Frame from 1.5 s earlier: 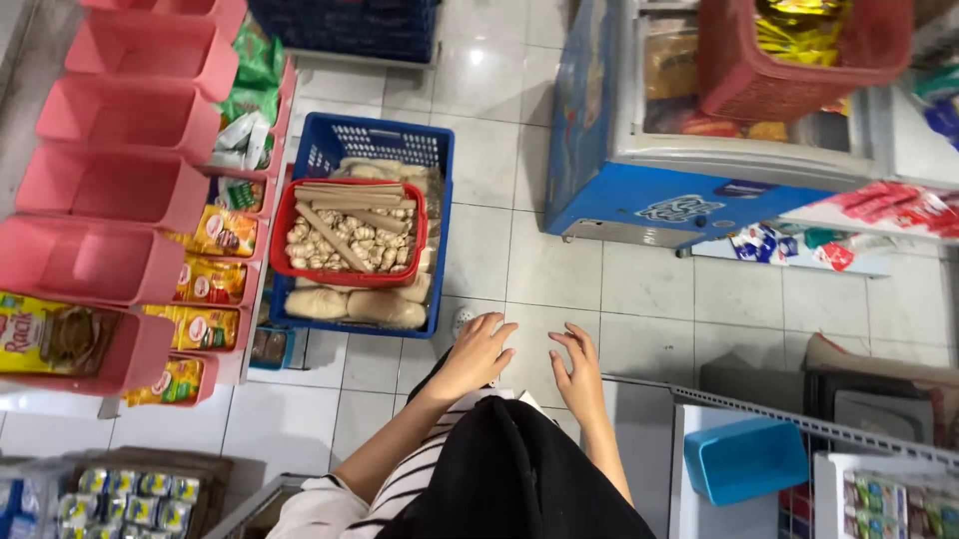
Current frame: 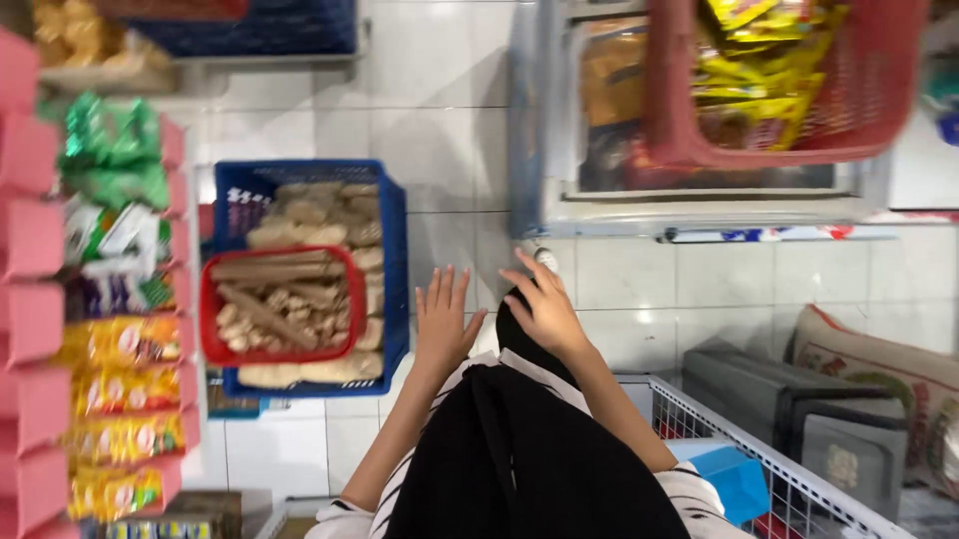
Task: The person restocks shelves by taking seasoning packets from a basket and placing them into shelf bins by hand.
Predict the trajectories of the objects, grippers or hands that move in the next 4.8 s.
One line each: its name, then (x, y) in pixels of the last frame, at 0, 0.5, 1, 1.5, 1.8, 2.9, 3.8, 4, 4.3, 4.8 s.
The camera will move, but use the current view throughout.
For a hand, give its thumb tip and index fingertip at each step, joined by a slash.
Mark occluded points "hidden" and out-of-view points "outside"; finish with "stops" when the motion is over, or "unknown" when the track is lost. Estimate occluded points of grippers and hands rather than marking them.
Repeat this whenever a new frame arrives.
yellow Racik seasoning packet: hidden (743, 141) (744, 139) (589, 293) (466, 376) (312, 534) outside outside outside outside
left hand: (483, 310)/(463, 268) (678, 193)/(701, 161) (711, 175)/(734, 112) (572, 318)/(573, 297) (462, 379)/(477, 350) outside outside outside outside outside
right hand: (507, 297)/(502, 271) (775, 144)/(793, 113) (746, 144)/(757, 135) (581, 290)/(576, 273) (448, 388)/(428, 374) (341, 511)/(330, 504) outside outside outside outside

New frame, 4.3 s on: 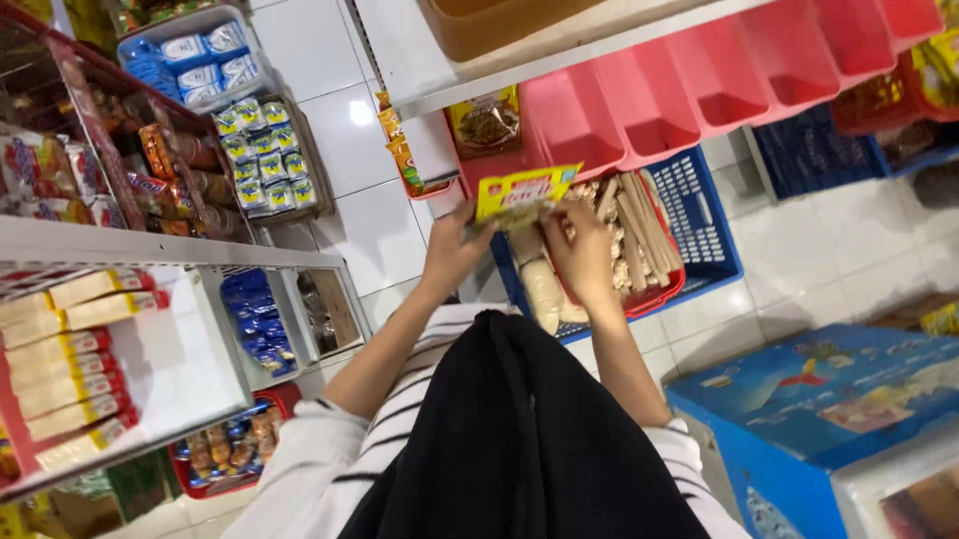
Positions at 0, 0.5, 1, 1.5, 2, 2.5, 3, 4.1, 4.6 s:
yellow Racik seasoning packet: (524, 196) (473, 88) (476, 86) (473, 85) (466, 123) (466, 123) (466, 123) hidden hidden
left hand: (491, 224)/(483, 200) (459, 109)/(445, 72) (463, 118)/(463, 115) (467, 136)/(467, 129) (507, 246)/(524, 237) (599, 456)/(620, 456) outside outside outside
right hand: (547, 217)/(550, 207) (467, 126)/(467, 111) (471, 124)/(472, 114) (474, 138)/(472, 115) (568, 322)/(579, 307) (606, 491)/(621, 485) outside outside outside

